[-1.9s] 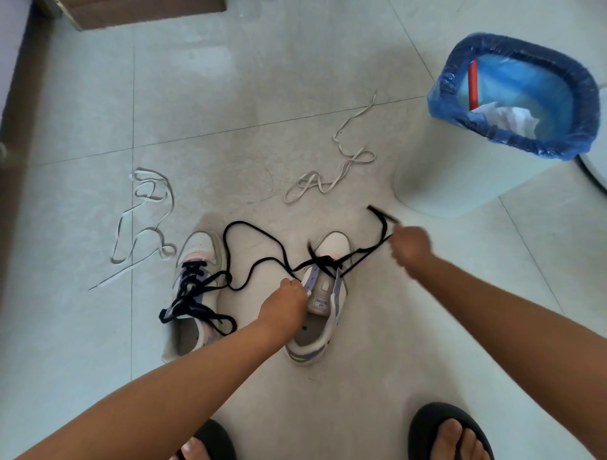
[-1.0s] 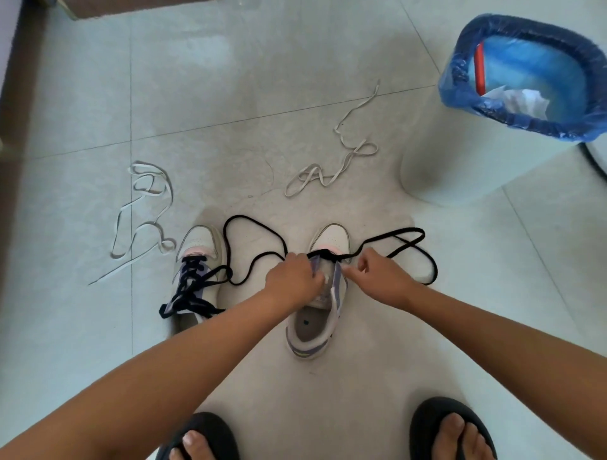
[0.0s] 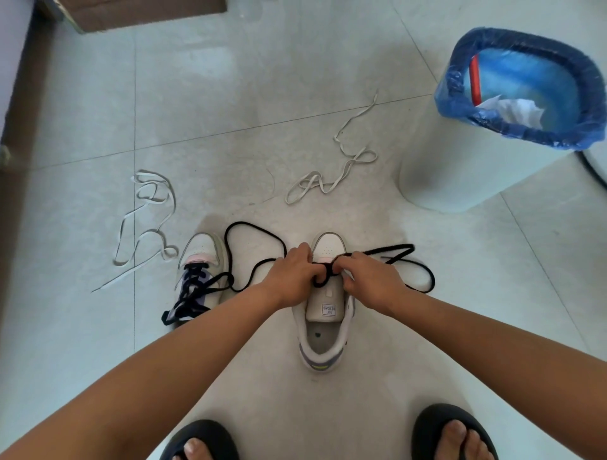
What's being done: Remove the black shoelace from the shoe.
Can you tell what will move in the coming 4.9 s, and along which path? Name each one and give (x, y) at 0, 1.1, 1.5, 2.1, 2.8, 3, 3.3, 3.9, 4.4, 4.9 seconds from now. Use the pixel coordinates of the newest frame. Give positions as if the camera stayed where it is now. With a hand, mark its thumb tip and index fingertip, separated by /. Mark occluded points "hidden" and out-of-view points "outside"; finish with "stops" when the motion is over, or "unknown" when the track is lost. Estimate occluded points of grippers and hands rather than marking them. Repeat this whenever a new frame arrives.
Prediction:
white and purple sneaker: (325, 302) (331, 300) (328, 299) (330, 299) (331, 299) (329, 300) (321, 285) (317, 306) stops
black shoelace: (324, 270) (309, 266) (315, 265) (356, 251) (295, 273) (295, 274) (342, 255) (328, 275) (364, 280) (360, 280)
left hand: (310, 275)/(318, 274) (310, 303)/(309, 293) (310, 245)/(302, 248) (318, 254)/(309, 260) (320, 310)/(306, 301) (302, 311)/(301, 292) (286, 297)/(298, 270) (281, 307)/(296, 283) (283, 309)/(300, 283) (285, 302)/(301, 274)
right hand: (344, 271)/(333, 266) (340, 259)/(334, 269) (329, 265)/(329, 260) (470, 247)/(477, 250) (328, 256)/(324, 243) (339, 259)/(329, 248) (341, 234)/(334, 215) (343, 254)/(331, 251) (381, 247)/(376, 229) (351, 245)/(343, 244)

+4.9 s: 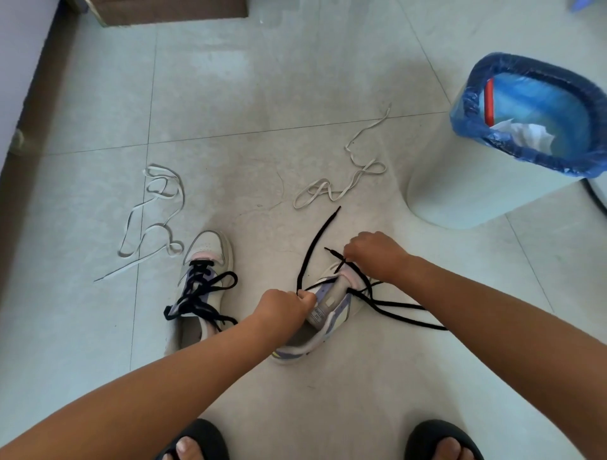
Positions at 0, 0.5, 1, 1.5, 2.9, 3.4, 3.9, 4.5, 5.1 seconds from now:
white and purple sneaker: (322, 313) (317, 319) (315, 324) (317, 325) (314, 330) (314, 331) (314, 327) (320, 308) (330, 327)
black shoelace: (363, 289) (365, 294) (362, 297) (365, 294) (367, 310) (366, 309) (369, 302) (354, 267) (364, 278)
left hand: (288, 306)/(305, 280) (276, 314)/(296, 291) (281, 313)/(299, 292) (282, 313)/(298, 293) (279, 318)/(295, 300) (279, 320)/(295, 301) (278, 319)/(294, 298) (281, 323)/(296, 295) (301, 341)/(302, 313)
right hand: (357, 254)/(348, 252) (429, 243)/(424, 237) (344, 280)/(340, 272) (305, 224)/(298, 207) (344, 297)/(343, 284) (322, 280)/(313, 260) (373, 214)/(379, 211) (334, 165)/(341, 172) (303, 200)/(310, 174)

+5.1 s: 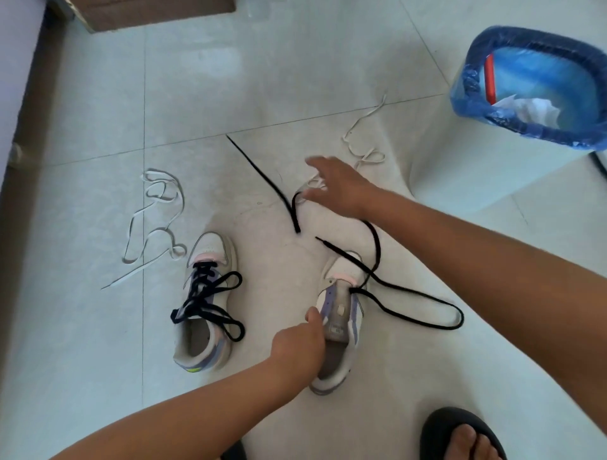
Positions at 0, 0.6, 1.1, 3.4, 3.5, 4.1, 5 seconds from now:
white and purple sneaker: (338, 321) (326, 307) (324, 308) (326, 272) (327, 272) (319, 280) (326, 276)
black shoelace: (368, 270) (343, 247) (343, 255) (339, 308) (360, 288) (327, 257) (319, 325)
left hand: (309, 336)/(308, 309) (304, 295)/(297, 273) (305, 300)/(293, 280) (326, 285)/(318, 268) (328, 286)/(319, 271) (333, 289)/(316, 250) (330, 283)/(323, 273)
right hand: (302, 195)/(308, 167) (337, 274)/(341, 276) (322, 289)/(333, 297) (488, 297)/(502, 304) (450, 273)/(463, 272) (311, 263)/(311, 264) (365, 382)/(404, 403)

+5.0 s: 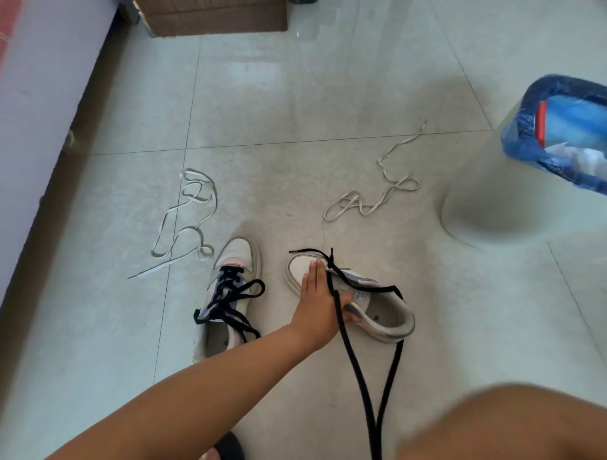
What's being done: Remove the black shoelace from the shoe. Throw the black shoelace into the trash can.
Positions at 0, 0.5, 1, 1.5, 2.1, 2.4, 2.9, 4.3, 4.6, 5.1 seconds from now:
white and purple sneaker: (353, 298) (353, 293) (354, 288) (333, 294) (334, 291) (324, 291) (348, 284) (348, 284) (348, 284) (321, 289)
black shoelace: (349, 349) (358, 355) (368, 361) (391, 326) (393, 337) (399, 357) (439, 291) outside hidden hidden

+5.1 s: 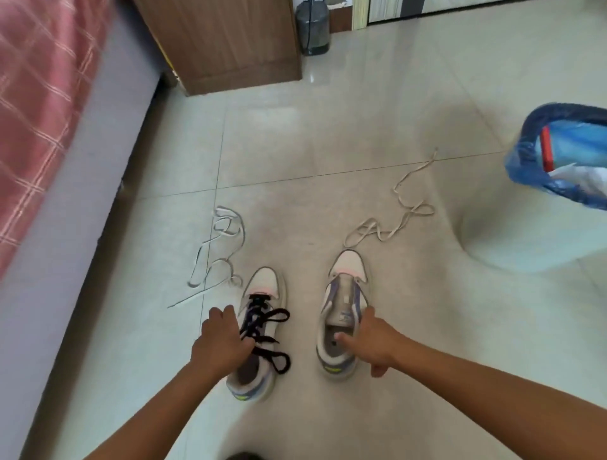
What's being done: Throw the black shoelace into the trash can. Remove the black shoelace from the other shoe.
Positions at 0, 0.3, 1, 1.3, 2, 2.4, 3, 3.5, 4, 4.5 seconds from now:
white and purple sneaker: (342, 313) (380, 306) (414, 301) stops
white and purple sneaker: (257, 332) (269, 329) (311, 315) (312, 318) (319, 318) (322, 317) (322, 317) (324, 319) (328, 333) (333, 331)
black shoelace: (259, 327) (273, 326) (318, 309) (319, 313) (321, 314) (325, 305) (322, 307) (330, 302) (334, 314) (321, 306)
left hand: (253, 333)/(246, 313) (263, 345)/(272, 310) (316, 327)/(308, 323) (308, 311)/(303, 322) (459, 369)/(452, 366) (325, 309)/(312, 295) (315, 307)/(317, 296) (314, 307)/(311, 317) (324, 294)/(329, 307) (209, 126)/(229, 135)
right hand: (344, 329)/(364, 314) (401, 309)/(409, 314) (330, 333)/(337, 311) (326, 318)/(341, 327) (381, 241)/(377, 240) (336, 287)/(338, 289) (327, 309)/(329, 309) (365, 249)/(364, 250) (322, 340)/(333, 280) (335, 334)/(329, 301)

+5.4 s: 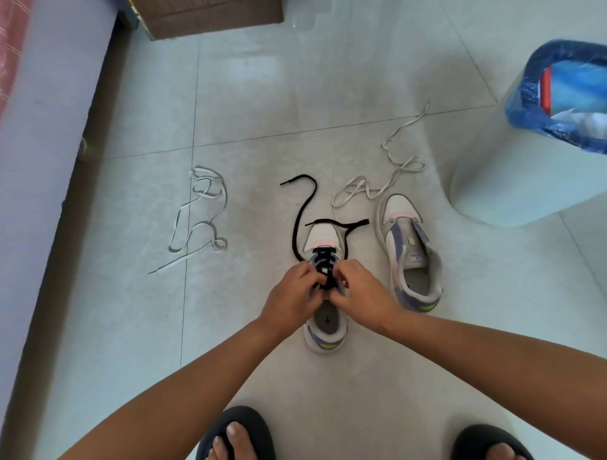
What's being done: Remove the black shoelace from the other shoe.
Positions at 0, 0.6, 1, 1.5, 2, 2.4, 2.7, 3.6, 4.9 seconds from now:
white and purple sneaker: (325, 287) (324, 284) (323, 285) (322, 270) (322, 270) (323, 266) (323, 268) (320, 264) (323, 270)
black shoelace: (325, 262) (322, 259) (319, 263) (319, 246) (322, 252) (324, 252) (324, 253) (318, 247) (317, 253)
left hand: (321, 290)/(323, 281) (314, 291)/(316, 285) (318, 281)/(313, 279) (203, 222)/(200, 249) (258, 255)/(252, 273) (322, 259)/(307, 267) (313, 252)/(309, 255) (290, 240)/(291, 242) (243, 232)/(233, 241)
right hand: (330, 289)/(333, 277) (334, 284)/(329, 277) (335, 286)/(331, 284) (412, 208)/(424, 214) (384, 221)/(389, 208) (333, 272)/(345, 269) (334, 276)/(344, 272) (327, 273)/(331, 265) (334, 276)/(343, 273)

